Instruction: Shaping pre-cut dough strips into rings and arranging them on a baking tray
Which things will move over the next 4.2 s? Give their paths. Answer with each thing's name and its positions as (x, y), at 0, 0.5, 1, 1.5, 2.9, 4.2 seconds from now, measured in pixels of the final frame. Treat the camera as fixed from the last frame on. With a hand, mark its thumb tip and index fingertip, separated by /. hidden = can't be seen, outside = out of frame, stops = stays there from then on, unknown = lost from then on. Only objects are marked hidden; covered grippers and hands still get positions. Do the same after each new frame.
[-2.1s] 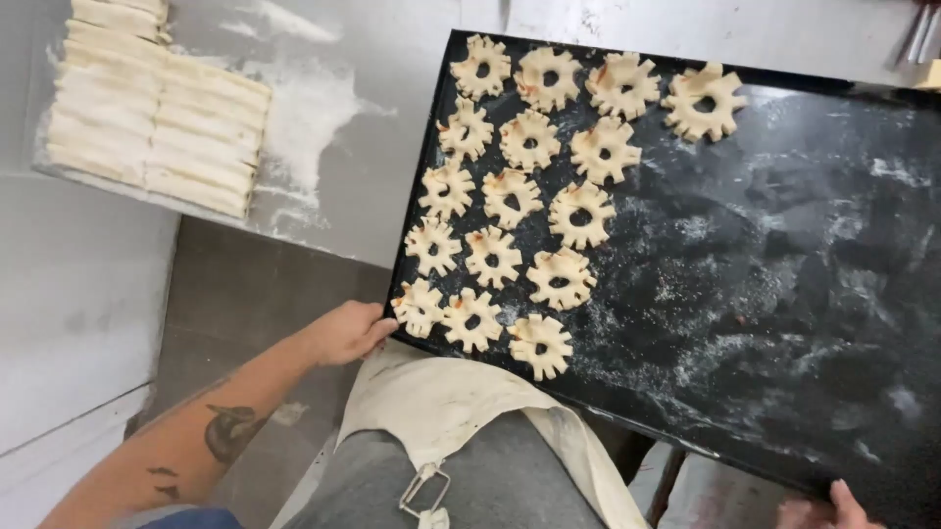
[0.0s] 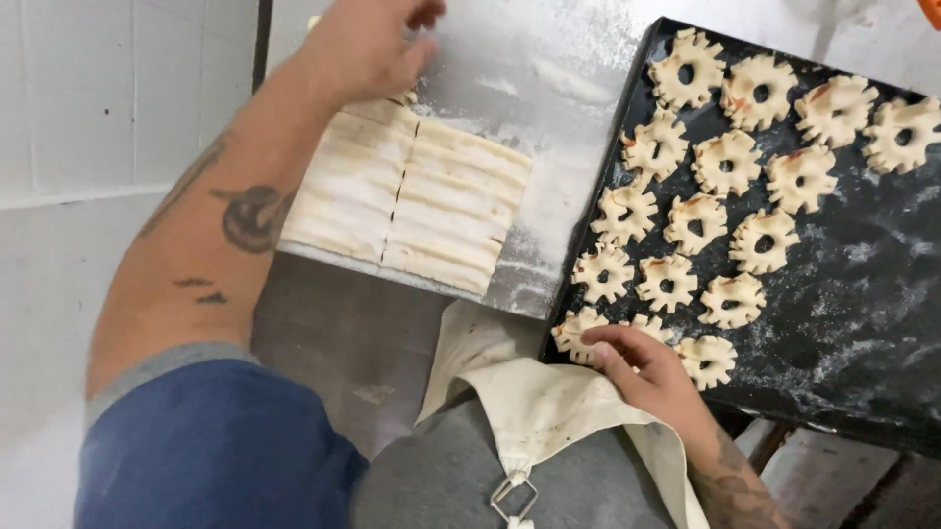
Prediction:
notched dough strip: (475, 143) (500, 134) (752, 259) (916, 342) (873, 305) (860, 188)
left hand: (448, 83)/(448, 43) (447, 140)/(464, 126) (629, 230)/(629, 204) (778, 308)/(776, 291) (824, 289)/(835, 265) (553, 151)/(552, 138)
right hand: (594, 343)/(578, 334) (502, 165)/(509, 151) (706, 260)/(701, 240) (865, 334)/(870, 314) (854, 296)/(883, 273) (842, 351)/(856, 323)

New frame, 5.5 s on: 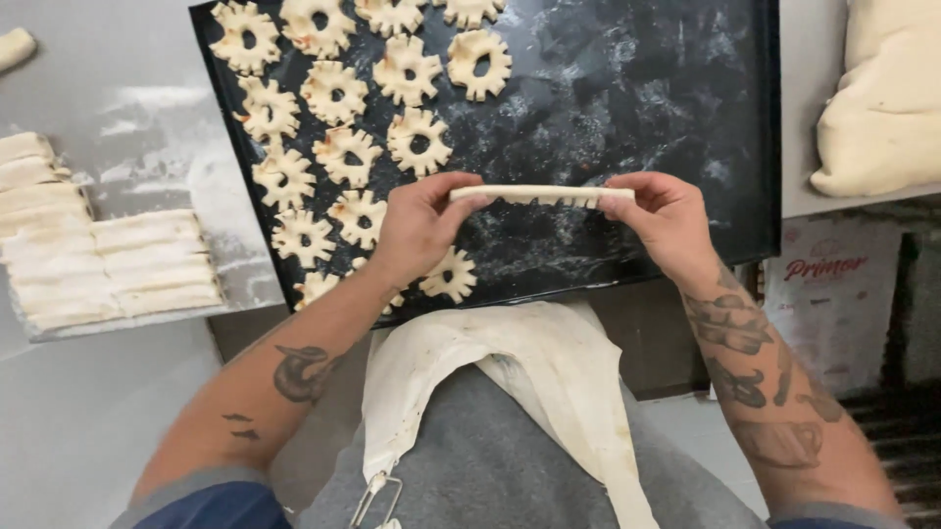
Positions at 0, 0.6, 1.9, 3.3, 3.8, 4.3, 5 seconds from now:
notched dough strip: (541, 194) (549, 194) (498, 129) (489, 127) stops
notched dough strip: (146, 228) (146, 228) (146, 228) (176, 216) (101, 187) (430, 217) (556, 224)
left hand: (482, 203)/(483, 186) (542, 195)/(525, 166) (463, 126)/(462, 125) (126, 205)/(116, 208) (105, 198)/(78, 177) (388, 222)/(385, 199) (541, 213)/(507, 176)
right hand: (596, 205)/(604, 182) (561, 192)/(571, 168) (493, 211)/(491, 152) (350, 290)/(353, 267) (275, 260)/(281, 220) (468, 231)/(467, 209) (574, 218)/(581, 193)

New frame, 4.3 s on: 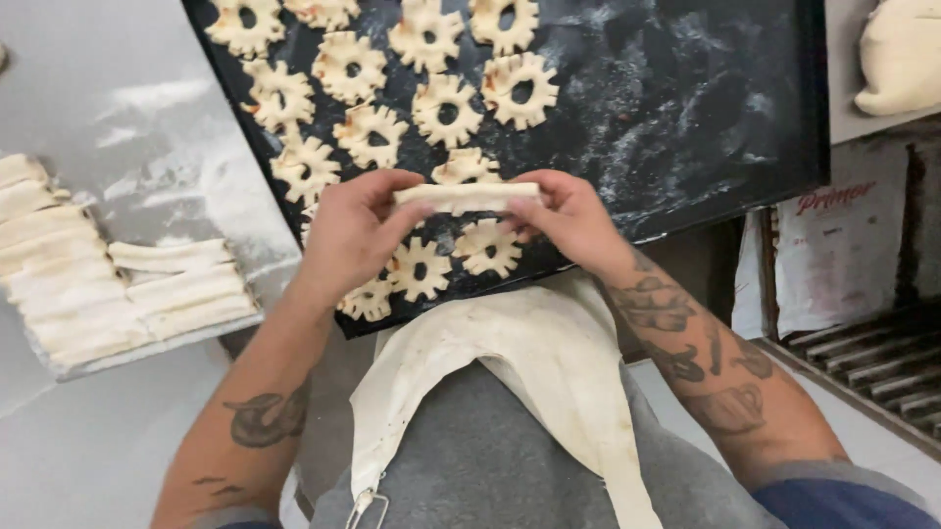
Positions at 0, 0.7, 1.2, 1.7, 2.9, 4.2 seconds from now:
notched dough strip: (466, 195) (601, 184) (586, 178) (595, 182) (527, 162) (527, 162)
notched dough strip: (171, 256) (171, 256) (171, 256) (171, 256) (182, 257) (700, 135)
left hand: (428, 206)/(420, 181) (576, 177)/(536, 142) (579, 179)/(569, 142) (575, 181)/(566, 173) (152, 240)/(170, 236) (651, 147)/(643, 131)
right hand: (509, 206)/(503, 182) (611, 178)/(616, 150) (582, 159)/(574, 143) (621, 185)/(627, 148) (545, 259)/(537, 245) (730, 156)/(733, 135)

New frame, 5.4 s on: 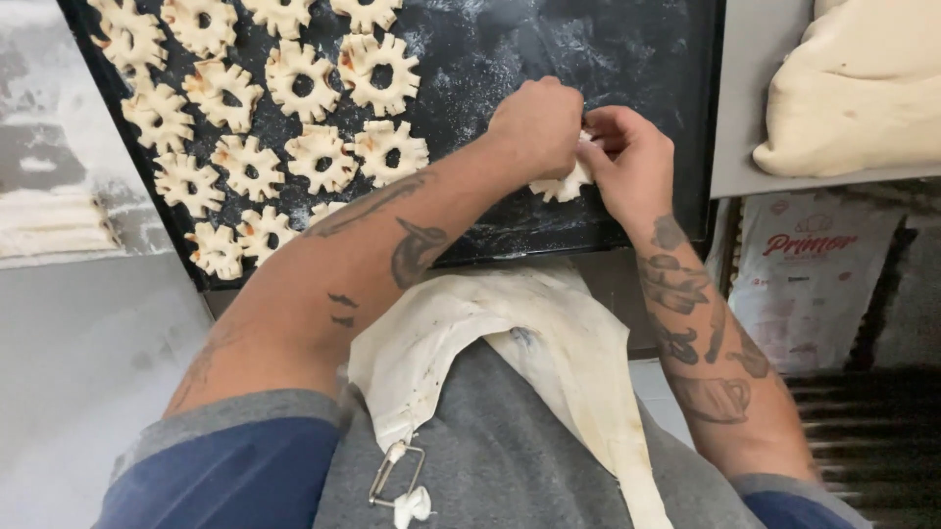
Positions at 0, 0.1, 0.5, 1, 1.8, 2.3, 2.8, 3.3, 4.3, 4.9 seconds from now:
notched dough strip: (568, 173) (571, 173) (455, 228) (416, 234) stops
notched dough strip: (47, 210) (47, 210) (47, 210) (47, 210) (47, 210) (65, 215) (44, 146) (537, 136) (602, 125) (598, 160)
left hand: (560, 150)/(560, 132) (567, 156)/(563, 127) (443, 230)/(432, 223) (396, 224)/(394, 227) (189, 202)/(210, 185) (42, 207)/(43, 206) outside/(17, 118) (481, 126)/(490, 94) (585, 131)/(583, 76) (544, 155)/(544, 132)
right hand: (585, 148)/(587, 126) (594, 154)/(610, 124) (481, 233)/(486, 205) (442, 242)/(435, 226) (445, 242)/(445, 222) (377, 290)/(382, 274) (333, 248)/(335, 223) (592, 148)/(592, 127) (617, 122)/(620, 96) (649, 177)/(654, 155)

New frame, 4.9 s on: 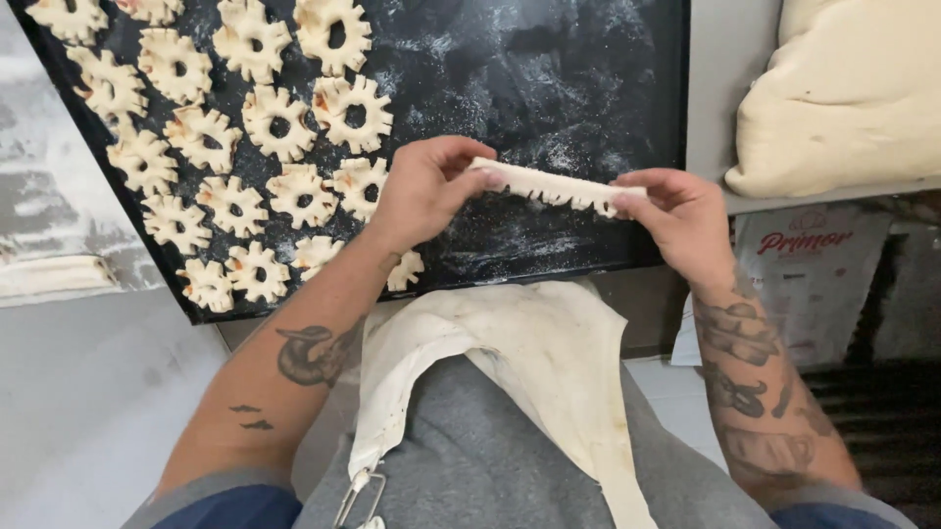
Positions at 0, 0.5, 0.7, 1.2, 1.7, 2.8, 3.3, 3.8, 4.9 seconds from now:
notched dough strip: (556, 188) (558, 184) (562, 185) (553, 182) (560, 193) outside outside outside outside
notched dough strip: (53, 270) (53, 270) (53, 270) (53, 270) (53, 270) (53, 270) (53, 270) (53, 270) (131, 200)
left hand: (502, 184)/(502, 161) (543, 171)/(513, 130) (549, 176)/(524, 135) (554, 174)/(537, 154) (559, 170)/(565, 144) outside outside (215, 91)/(213, 75) (63, 231)/(47, 174)
right hand: (612, 200)/(616, 177) (580, 176)/(596, 152) (575, 168)/(588, 146) (554, 166)/(562, 148) (576, 168)/(567, 149) outside (403, 47)/outside (500, 114)/(502, 85) (164, 251)/(157, 206)

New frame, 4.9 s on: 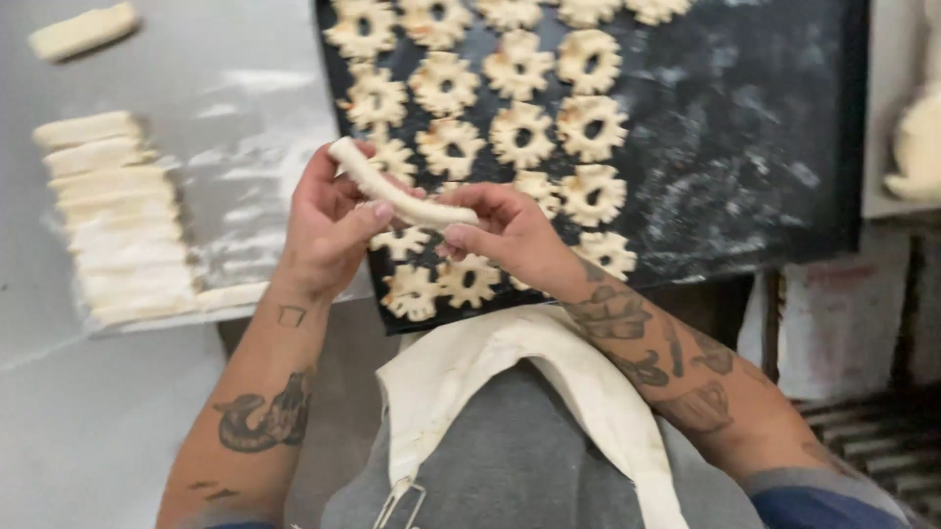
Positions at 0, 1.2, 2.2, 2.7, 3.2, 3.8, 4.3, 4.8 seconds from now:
notched dough strip: (397, 197) (732, 188) (735, 187) (771, 192) (650, 53) (651, 61) (616, 99) hidden
left hand: (389, 210)/(370, 159) (706, 190)/(704, 160) (718, 184)/(720, 157) (753, 197)/(758, 176) (613, 61)/(611, 43) (607, 43)/(606, 2) (208, 228)/(234, 231) unknown
right hand: (457, 236)/(449, 195) (736, 178)/(734, 161) (780, 170)/(792, 140) (777, 198)/(780, 161) (657, 83)/(677, 38) (647, 135)/(659, 80) (589, 250)/(586, 232) (502, 308)/(495, 287)

